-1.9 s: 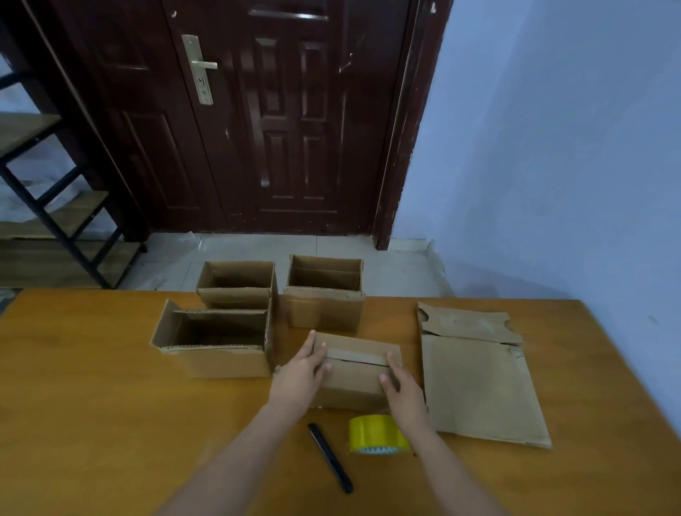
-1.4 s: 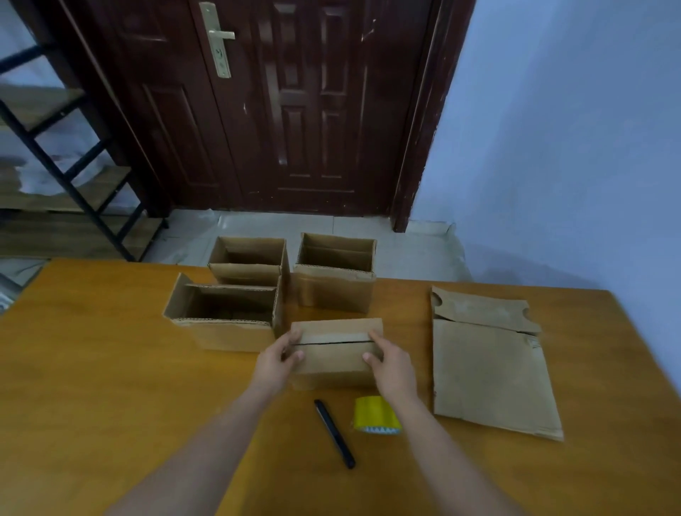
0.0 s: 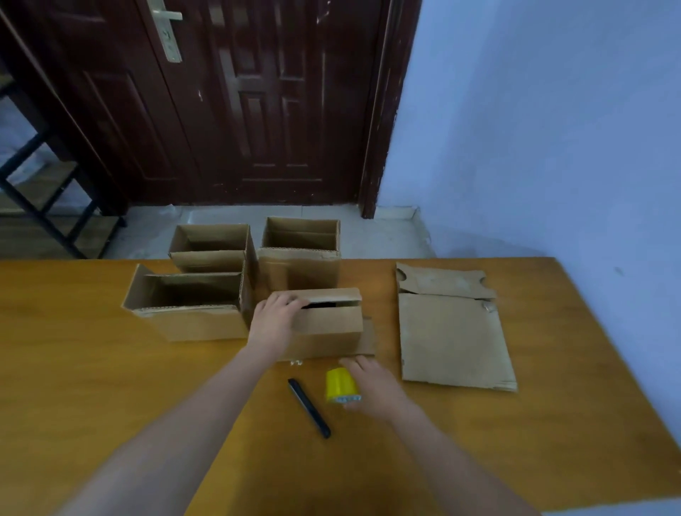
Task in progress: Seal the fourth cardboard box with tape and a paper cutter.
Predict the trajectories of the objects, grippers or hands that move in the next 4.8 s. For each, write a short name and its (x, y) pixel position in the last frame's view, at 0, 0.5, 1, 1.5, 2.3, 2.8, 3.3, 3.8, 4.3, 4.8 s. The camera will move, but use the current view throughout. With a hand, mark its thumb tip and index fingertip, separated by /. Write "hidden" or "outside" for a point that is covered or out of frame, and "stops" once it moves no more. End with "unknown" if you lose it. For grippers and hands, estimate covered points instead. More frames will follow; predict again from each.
yellow tape roll: (348, 386) (346, 373) (355, 307) (339, 274) (351, 259) (383, 278) (413, 286) (417, 283) (413, 287) (404, 296)
left hand: (291, 316)/(306, 290) (289, 310)/(300, 291) (300, 294)/(311, 298) (295, 276)/(299, 284) (309, 271)/(313, 272) (286, 246)/(290, 246) (273, 232)/(274, 231) (264, 270)/(264, 270) (268, 285)/(274, 285) (264, 296)/(269, 297)
right hand: (345, 402)/(341, 359) (351, 381)/(342, 341) (366, 311)/(354, 271) (349, 283)/(341, 241) (357, 268)/(351, 227) (384, 281)/(375, 258) (417, 283)/(405, 263) (426, 281)/(426, 267) (419, 285)/(420, 270) (411, 292)/(407, 279)

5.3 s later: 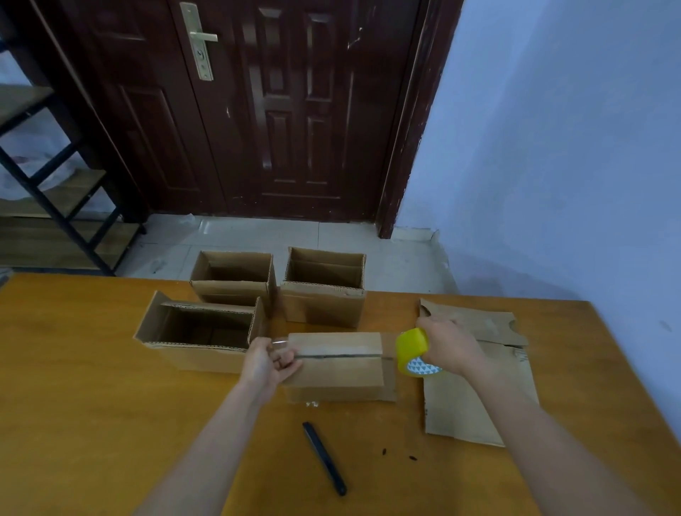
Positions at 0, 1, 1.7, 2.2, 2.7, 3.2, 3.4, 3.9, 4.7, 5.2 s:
yellow tape roll: (418, 352) (403, 366) (403, 368) (401, 370) (395, 368) (397, 369) (399, 369) (407, 369) stops
black paper cutter: (325, 457) (325, 457) (325, 457) (325, 457) (325, 457) (325, 457) (325, 457) (325, 457) (424, 401) (406, 381)
left hand: (273, 341)/(278, 340) (275, 338)/(283, 338) (274, 345)/(280, 345) (285, 351)/(291, 353) (288, 356)/(278, 359) (316, 339)/(294, 325) (320, 349)/(285, 328) (320, 352)/(283, 327) (354, 357)/(361, 344) (355, 360)/(362, 346)
right hand: (428, 349)/(424, 337) (420, 359)/(407, 345) (423, 361)/(408, 349) (417, 364)/(404, 351) (409, 363)/(395, 343) (409, 366)/(399, 346) (405, 375)/(405, 344) (339, 454)/(344, 451) (420, 408)/(422, 411) (404, 382)/(413, 394)

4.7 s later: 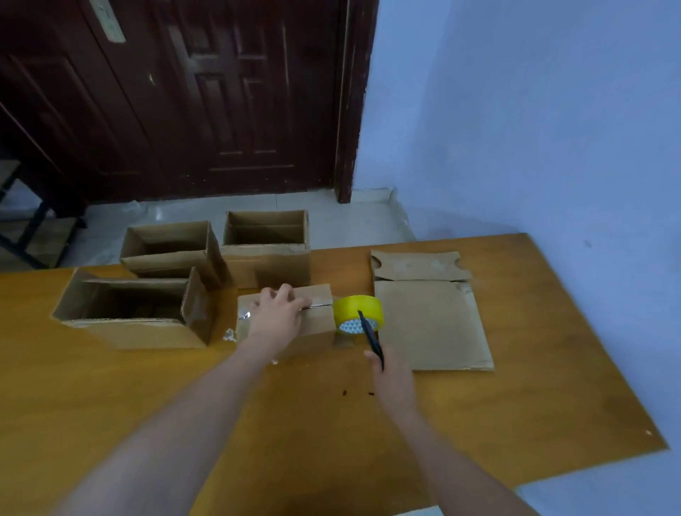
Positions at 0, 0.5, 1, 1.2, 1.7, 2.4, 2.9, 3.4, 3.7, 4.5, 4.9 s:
yellow tape roll: (358, 315) (358, 315) (358, 315) (358, 315) (358, 315) (357, 321) (373, 332) (374, 339) (375, 352) (373, 401) (360, 398)
black paper cutter: (371, 338) (355, 324) (346, 394) (327, 401) (318, 406) stops
left hand: (302, 310)/(309, 297) (303, 312)/(309, 298) (302, 312)/(308, 297) (300, 317)/(308, 296) (299, 319)/(308, 296) (296, 323)/(306, 294) (294, 323)/(307, 293) (292, 325)/(307, 294) (290, 326)/(307, 294) (292, 325)/(306, 292) (294, 318)/(304, 288)
right hand: (367, 345)/(372, 349) (351, 325)/(363, 335) (352, 406)/(336, 395) (336, 408)/(323, 388) (356, 329)/(357, 325) (336, 305)/(333, 304) (356, 310)/(355, 314) (364, 328)/(372, 329) (357, 314)/(361, 324) (339, 376)/(339, 372) (322, 376)/(321, 369)

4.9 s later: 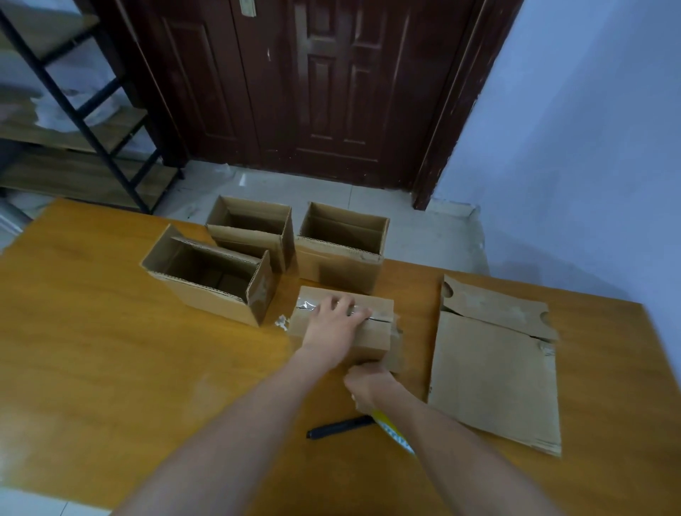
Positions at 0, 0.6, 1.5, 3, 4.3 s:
small cardboard box with centre seam: (343, 325) (342, 324) (343, 325) (342, 330) (405, 353)
yellow tape roll: (395, 432) (394, 430) (392, 426) (394, 413) (394, 413)
left hand: (349, 329)/(368, 301) (353, 325)/(369, 298) (351, 327)/(371, 299) (330, 326)/(288, 292) (362, 332)/(362, 324)
right hand: (361, 394)/(361, 386) (355, 388)/(352, 389) (352, 370)/(363, 382) (368, 312)/(382, 317) (463, 334)/(455, 328)

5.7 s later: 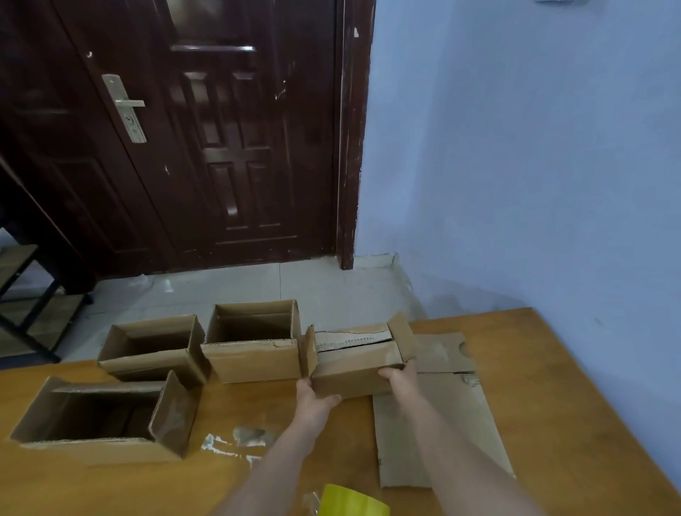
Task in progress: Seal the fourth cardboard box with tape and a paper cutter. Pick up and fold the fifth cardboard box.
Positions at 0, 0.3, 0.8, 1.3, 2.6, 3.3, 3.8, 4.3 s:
small cardboard box with centre seam: (356, 360) (375, 355) (348, 336) (348, 342) stops
cardboard box with notched flaps: (438, 410) (438, 410) (438, 410) (438, 410) (438, 410) (475, 420) (504, 413) (383, 391)
left hand: (339, 395)/(313, 378) (357, 393)/(332, 375) (339, 368)/(306, 350) (336, 374)/(301, 355) (415, 444)/(402, 404) (438, 407)/(420, 385) (473, 395)/(495, 385) (357, 388)/(387, 362)
right hand: (380, 373)/(403, 356) (396, 370)/(421, 358) (372, 349)/(390, 337) (367, 361)/(392, 342) (493, 441)/(505, 417) (534, 436)/(536, 443) unknown

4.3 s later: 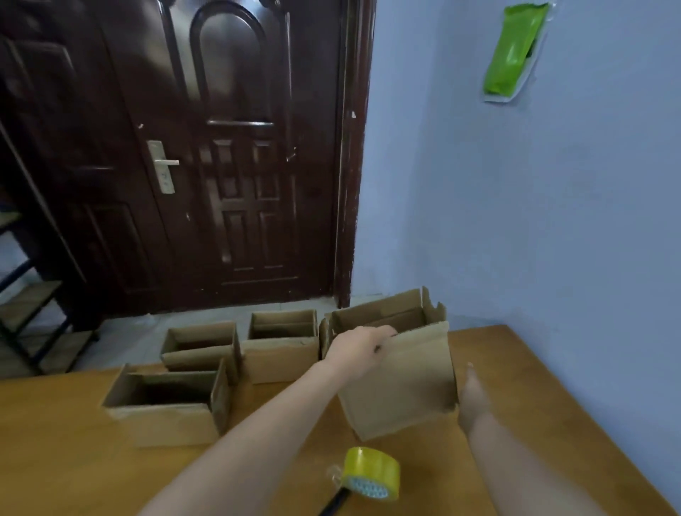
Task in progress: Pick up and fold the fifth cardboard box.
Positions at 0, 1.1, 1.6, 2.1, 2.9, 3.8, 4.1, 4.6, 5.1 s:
cardboard box with notched flaps: (392, 364) (313, 393) (301, 401) (306, 403) (301, 406) (298, 403) (298, 406) (301, 405) (313, 399)
left hand: (377, 342)/(396, 327) (313, 368)/(321, 363) (276, 372)/(257, 361) (265, 377)/(260, 383) (265, 390)/(259, 373) (282, 386)/(266, 360) (264, 386)/(263, 379) (264, 417)/(269, 385) (278, 424)/(281, 385)
right hand: (464, 363)/(452, 371) (362, 333)/(356, 352) (346, 358)/(349, 355) (349, 362)/(346, 363) (346, 370)/(344, 380) (325, 362)/(338, 377) (332, 376)/(345, 379) (345, 372)/(350, 372) (359, 373)/(365, 362)

